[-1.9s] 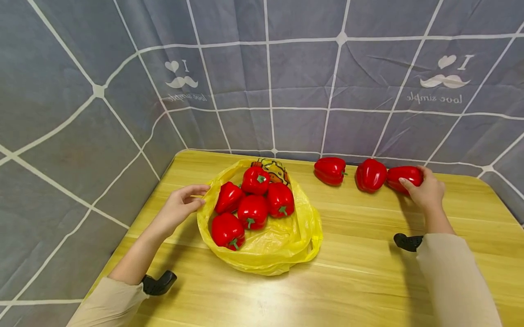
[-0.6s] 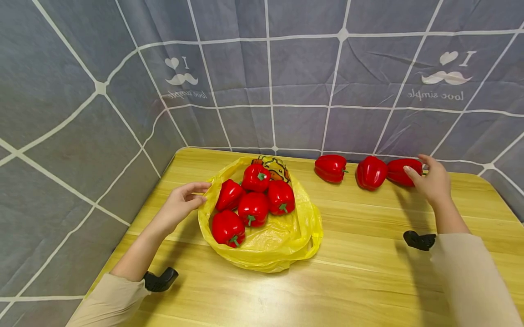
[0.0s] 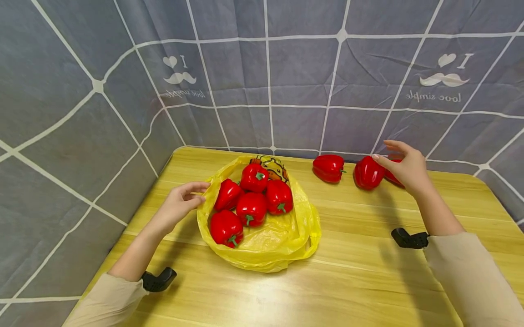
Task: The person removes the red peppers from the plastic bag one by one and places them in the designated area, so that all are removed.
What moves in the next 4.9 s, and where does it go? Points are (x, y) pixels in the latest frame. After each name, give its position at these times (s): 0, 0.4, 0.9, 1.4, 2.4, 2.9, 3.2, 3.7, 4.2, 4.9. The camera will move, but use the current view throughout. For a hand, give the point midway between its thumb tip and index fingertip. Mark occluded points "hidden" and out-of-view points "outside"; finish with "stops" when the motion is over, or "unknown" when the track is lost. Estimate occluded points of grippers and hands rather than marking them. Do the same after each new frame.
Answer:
right hand: (377, 148) (339, 142) (296, 142) (265, 156) (245, 168) (245, 173) (245, 174) (244, 174) (247, 172) (253, 170)

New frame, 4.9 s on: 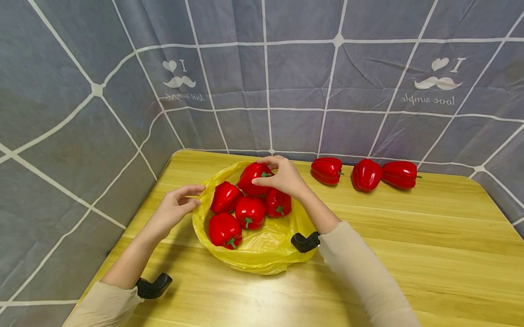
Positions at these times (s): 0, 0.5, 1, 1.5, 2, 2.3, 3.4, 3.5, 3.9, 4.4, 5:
red bell pepper: (255, 179) (258, 176) (264, 174) (275, 174) (293, 176) (308, 176) (331, 189) stops
right hand: (252, 171) (258, 167) (266, 165) (279, 166) (300, 169) (317, 168) (339, 181) (340, 183) stops

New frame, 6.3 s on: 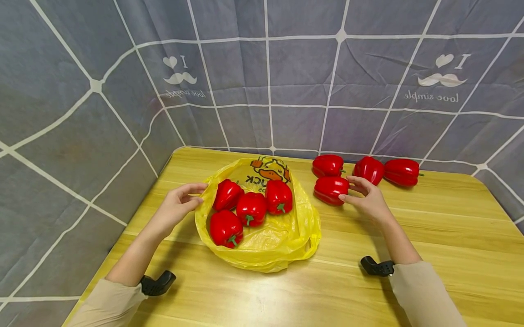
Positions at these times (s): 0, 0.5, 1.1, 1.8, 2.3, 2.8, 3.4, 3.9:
right hand: (342, 185) (346, 178) (320, 169) (276, 167) (258, 170) (241, 178) (230, 184) (226, 186)

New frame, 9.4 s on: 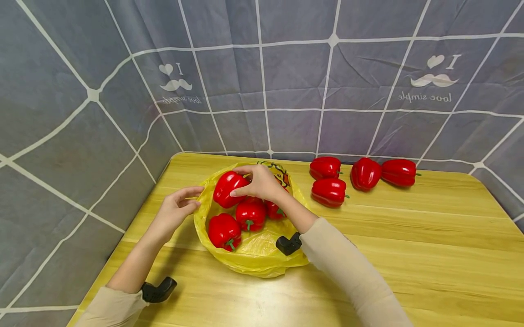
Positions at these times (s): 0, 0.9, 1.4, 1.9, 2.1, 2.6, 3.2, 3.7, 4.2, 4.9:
red bell pepper: (231, 189) (232, 188) (237, 186) (247, 183) (251, 183) (261, 179) (276, 178) (295, 177) (317, 176) (346, 177)
right hand: (229, 182) (232, 181) (237, 180) (249, 177) (254, 175) (265, 172) (280, 171) (302, 170) (324, 170) (354, 172)

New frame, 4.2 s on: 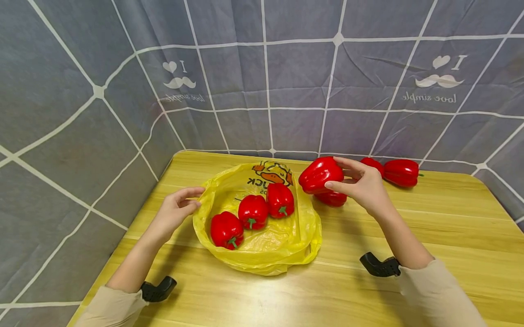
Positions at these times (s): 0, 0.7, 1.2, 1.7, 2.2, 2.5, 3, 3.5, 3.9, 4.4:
red bell pepper: (320, 175) (349, 177) (369, 181) (378, 187) (378, 197) (374, 197) (372, 199) (371, 199) stops
right hand: (328, 170) (358, 173) (378, 177) (389, 185) (387, 192) (383, 192) stops

